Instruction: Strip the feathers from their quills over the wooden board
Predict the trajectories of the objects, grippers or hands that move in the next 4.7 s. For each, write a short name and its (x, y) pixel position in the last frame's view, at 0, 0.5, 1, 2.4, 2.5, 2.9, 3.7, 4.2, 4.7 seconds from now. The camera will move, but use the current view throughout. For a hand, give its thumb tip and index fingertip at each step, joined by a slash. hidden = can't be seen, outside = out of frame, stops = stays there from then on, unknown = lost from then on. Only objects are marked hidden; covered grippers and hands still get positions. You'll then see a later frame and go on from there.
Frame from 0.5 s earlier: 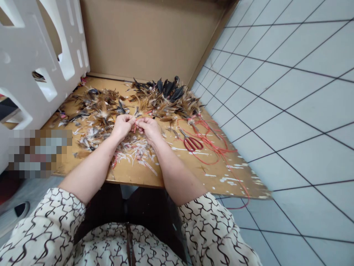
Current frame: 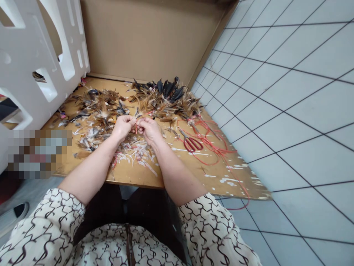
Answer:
small brown feather tuft: (138, 113) (134, 108) (125, 104) (142, 111) (144, 111) (139, 107) (148, 113) (147, 112) (142, 111)
left hand: (139, 120)/(136, 125) (133, 118)/(131, 120) (125, 113)/(123, 115) (142, 120)/(137, 123) (143, 121)/(138, 124) (140, 118)/(136, 120) (142, 122)/(142, 126) (142, 124)/(140, 126) (141, 122)/(137, 123)
right hand: (137, 123)/(139, 123) (145, 118)/(148, 118) (164, 116)/(166, 116) (138, 113)/(141, 118) (139, 115)/(143, 119) (145, 116)/(146, 116) (138, 116)/(143, 121) (137, 117)/(144, 121) (137, 121)/(139, 121)

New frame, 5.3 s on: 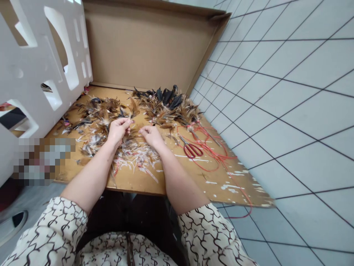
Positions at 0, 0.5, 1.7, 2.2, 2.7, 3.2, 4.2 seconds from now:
small brown feather tuft: (133, 111) (143, 121) (135, 115) (140, 120) (138, 115) (141, 119) (150, 140)
left hand: (134, 119)/(132, 123) (138, 127)/(137, 131) (130, 123)/(128, 128) (133, 125)/(132, 130) (133, 122)/(134, 126) (136, 125)/(135, 130) (144, 139)/(141, 143)
right hand: (139, 131)/(138, 134) (136, 132)/(136, 137) (144, 123)/(141, 118) (136, 126)/(134, 129) (136, 130)/(135, 136) (138, 128)/(135, 131) (142, 133)/(145, 135)

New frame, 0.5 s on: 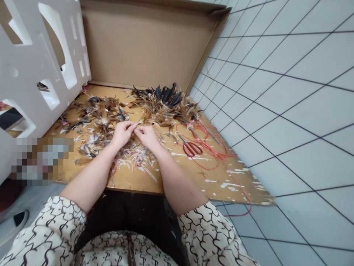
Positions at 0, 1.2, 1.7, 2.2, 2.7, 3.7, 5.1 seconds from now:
small brown feather tuft: (142, 120) (133, 114) (138, 119) (136, 114) (139, 118) (149, 139) (137, 128)
left hand: (136, 126)/(136, 131) (128, 122)/(126, 127) (131, 125)/(130, 129) (131, 121)/(132, 125) (135, 124)/(134, 129) (142, 138)/(140, 142) (134, 126)/(132, 129)
right hand: (134, 131)/(134, 137) (142, 122)/(139, 117) (135, 126)/(132, 128) (135, 129)/(134, 135) (136, 127)/(134, 130) (141, 132)/(143, 134) (132, 127)/(135, 130)

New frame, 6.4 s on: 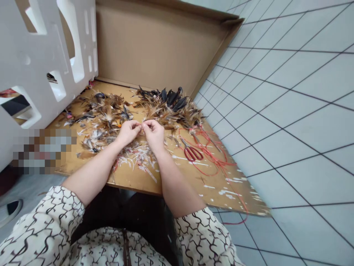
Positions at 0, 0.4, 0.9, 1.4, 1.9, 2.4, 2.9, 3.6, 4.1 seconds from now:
left hand: (142, 126)/(142, 130) (140, 128)/(142, 129) (142, 130)/(142, 131) (141, 135)/(141, 134) (141, 127)/(139, 129) (143, 133)/(141, 133) (139, 131)/(139, 127) (141, 131)/(140, 130) (142, 131)/(140, 129)
right hand: (142, 123)/(142, 125) (140, 126)/(139, 124) (143, 127)/(142, 128) (143, 130)/(143, 131) (140, 131)/(141, 132) (141, 132)/(144, 131) (137, 131)/(141, 130) (143, 129)/(137, 129) (141, 129)/(142, 129)

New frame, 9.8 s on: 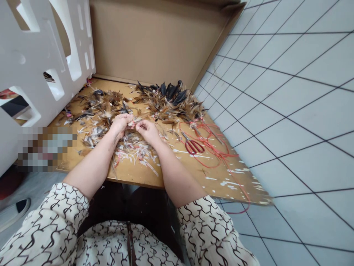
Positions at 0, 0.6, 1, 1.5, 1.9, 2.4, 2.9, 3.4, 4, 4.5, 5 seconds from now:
small brown feather tuft: (134, 123) (147, 119) (149, 119) (147, 117) (150, 119) (148, 116) (149, 120) (161, 113) (156, 108) hidden hidden
left hand: (136, 117)/(132, 119) (145, 121)/(140, 125) (141, 126)/(139, 127) (143, 124)/(140, 126) (146, 127)/(142, 128) (144, 128)/(140, 127) (144, 127)/(140, 127) (141, 124)/(138, 125) (136, 119)/(132, 119) (130, 120)/(128, 121) (128, 131)/(128, 130)
right hand: (134, 127)/(136, 127) (141, 118)/(146, 121) (142, 117)/(148, 122) (139, 121)/(144, 121) (140, 119)/(146, 123) (146, 114)/(150, 119) (139, 121)/(144, 124) (151, 118)/(153, 119) (146, 115)/(146, 114) (136, 132)/(133, 130) (137, 132)/(135, 134)

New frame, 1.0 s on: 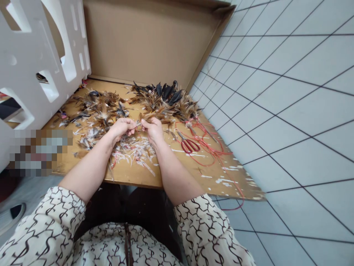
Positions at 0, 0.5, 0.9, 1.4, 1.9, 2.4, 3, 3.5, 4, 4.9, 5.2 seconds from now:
small brown feather tuft: (145, 119) (142, 117) (146, 119) (144, 117) (145, 120) (157, 113) (152, 108) hidden hidden hidden hidden
left hand: (137, 126)/(135, 127) (139, 124)/(136, 126) (142, 128)/(138, 128) (140, 128)/(136, 127) (140, 127)/(136, 128) (137, 125)/(134, 125) (132, 120)/(128, 120) (127, 121)/(124, 121) (124, 131)/(125, 131) (132, 117)/(127, 118) (135, 117)/(129, 118)
right hand: (138, 118)/(144, 122) (135, 122)/(140, 121) (136, 120)/(142, 123) (142, 114)/(146, 119) (134, 121)/(140, 124) (147, 118)/(149, 120) (142, 115)/(142, 114) (133, 133)/(129, 131) (134, 133)/(131, 134) (122, 132)/(127, 133) (128, 130)/(129, 130)

